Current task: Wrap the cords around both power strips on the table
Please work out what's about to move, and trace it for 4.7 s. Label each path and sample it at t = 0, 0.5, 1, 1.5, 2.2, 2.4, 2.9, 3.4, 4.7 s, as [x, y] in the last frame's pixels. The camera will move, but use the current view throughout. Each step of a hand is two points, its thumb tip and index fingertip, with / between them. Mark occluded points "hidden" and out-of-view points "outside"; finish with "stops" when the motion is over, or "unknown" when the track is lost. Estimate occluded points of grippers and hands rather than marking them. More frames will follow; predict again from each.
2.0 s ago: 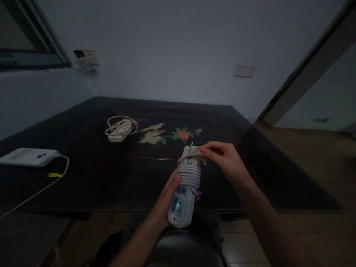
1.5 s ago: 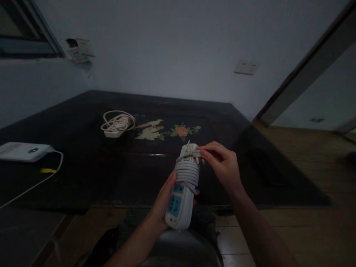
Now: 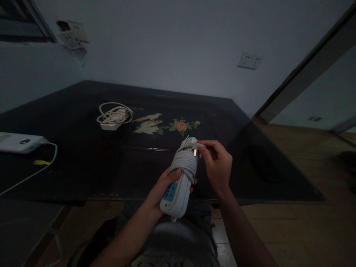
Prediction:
white power strip with blue sockets: hidden [181, 173] [171, 171] [163, 170] hidden [161, 169] [180, 163] [182, 167] [223, 127]
right hand: [201, 146]/[199, 146] [203, 156]/[202, 147] [205, 162]/[206, 154] [204, 160]/[203, 155] [206, 156]/[203, 144] [202, 167]/[200, 154] [176, 192]/[189, 159] [180, 199]/[189, 166] [215, 140]/[225, 128]

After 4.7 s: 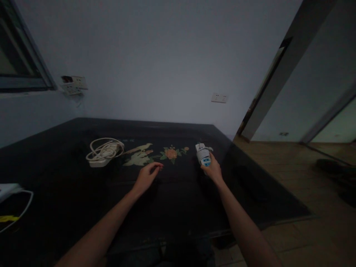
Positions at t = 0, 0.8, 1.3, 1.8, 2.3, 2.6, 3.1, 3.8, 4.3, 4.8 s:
cream power strip with cream cord: [103, 155] [103, 155] [103, 155] [104, 155] [112, 152] [157, 151] [165, 168] [170, 173] [168, 170] [167, 174]
left hand: [160, 167]/[163, 167] [164, 173]/[167, 175] [153, 164]/[157, 162] [93, 152]/[91, 152] [114, 157]/[104, 148] [149, 159]/[144, 146] [156, 171]/[155, 158] [155, 174]/[160, 166] [157, 171]/[159, 166] [153, 165]/[156, 168]
right hand: [202, 166]/[209, 153] [204, 167]/[210, 154] [203, 166]/[208, 154] [204, 162]/[209, 153] [199, 159]/[198, 155] [184, 159]/[177, 151] [186, 163]/[183, 160] [220, 148]/[210, 147] [211, 148]/[205, 147] [213, 149]/[207, 149]

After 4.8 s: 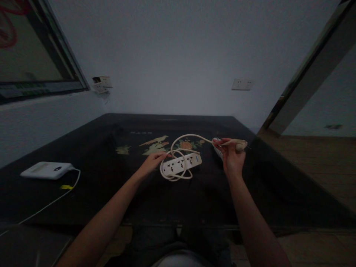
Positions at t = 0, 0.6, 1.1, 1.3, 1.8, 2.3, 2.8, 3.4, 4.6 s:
cream power strip with cream cord: [182, 164] [182, 165] [179, 167] [179, 166] [181, 167] [180, 165] [194, 165] [215, 177] [203, 184]
left hand: [168, 155]/[172, 158] [171, 160]/[173, 153] [172, 160]/[173, 153] [173, 162]/[173, 153] [168, 163]/[172, 156] [148, 154]/[151, 151] [115, 138]/[116, 136] [96, 146]/[97, 147] [132, 170]/[133, 157]
right hand: [232, 141]/[224, 141] [199, 155]/[194, 152] [183, 158]/[181, 156] [173, 161]/[173, 157] [196, 172]/[188, 152] [190, 173]/[186, 157] [203, 171]/[202, 153] [226, 183]/[221, 164] [217, 190]/[208, 176]

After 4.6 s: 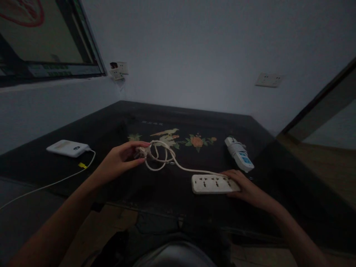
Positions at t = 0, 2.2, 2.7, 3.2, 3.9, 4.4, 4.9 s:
left hand: [145, 160]/[147, 146] [151, 158]/[151, 158] [161, 184]/[160, 180] [162, 176]/[161, 177] [166, 173]/[166, 174] [165, 178]/[164, 172] [139, 147]/[136, 143]

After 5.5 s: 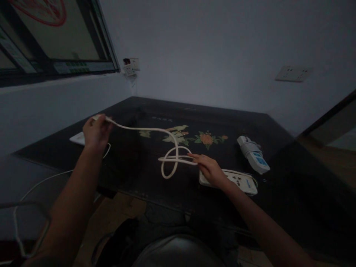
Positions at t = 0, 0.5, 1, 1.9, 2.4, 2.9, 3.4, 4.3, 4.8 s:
cream power strip with cream cord: [230, 182] [231, 183] [232, 182] [229, 182] [237, 183] [235, 183] [236, 184] [236, 181] [236, 181]
right hand: [197, 164]/[190, 166] [199, 169]/[188, 169] [192, 168]/[193, 165] [194, 169]/[195, 167] [215, 147]/[211, 149] [240, 130]/[237, 131] [242, 124]/[242, 125] [245, 123]/[245, 126] [273, 121]/[269, 123]

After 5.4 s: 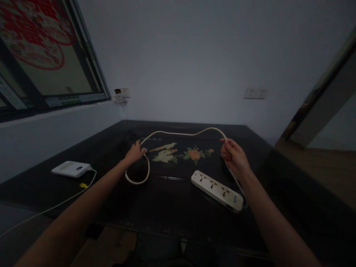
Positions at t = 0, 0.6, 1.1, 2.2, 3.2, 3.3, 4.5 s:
cream power strip with cream cord: [217, 191] [218, 190] [217, 190] [219, 189] [222, 193] [223, 193] [170, 183]
left hand: [145, 150]/[142, 143] [151, 149]/[155, 146] [148, 159]/[151, 156] [160, 178]/[162, 189] [220, 202]/[229, 186] unknown
right hand: [225, 142]/[222, 142] [217, 148]/[213, 147] [215, 149]/[211, 148] [215, 150]/[211, 148] [215, 152]/[211, 146] [215, 153]/[212, 144] [178, 143]/[179, 146]

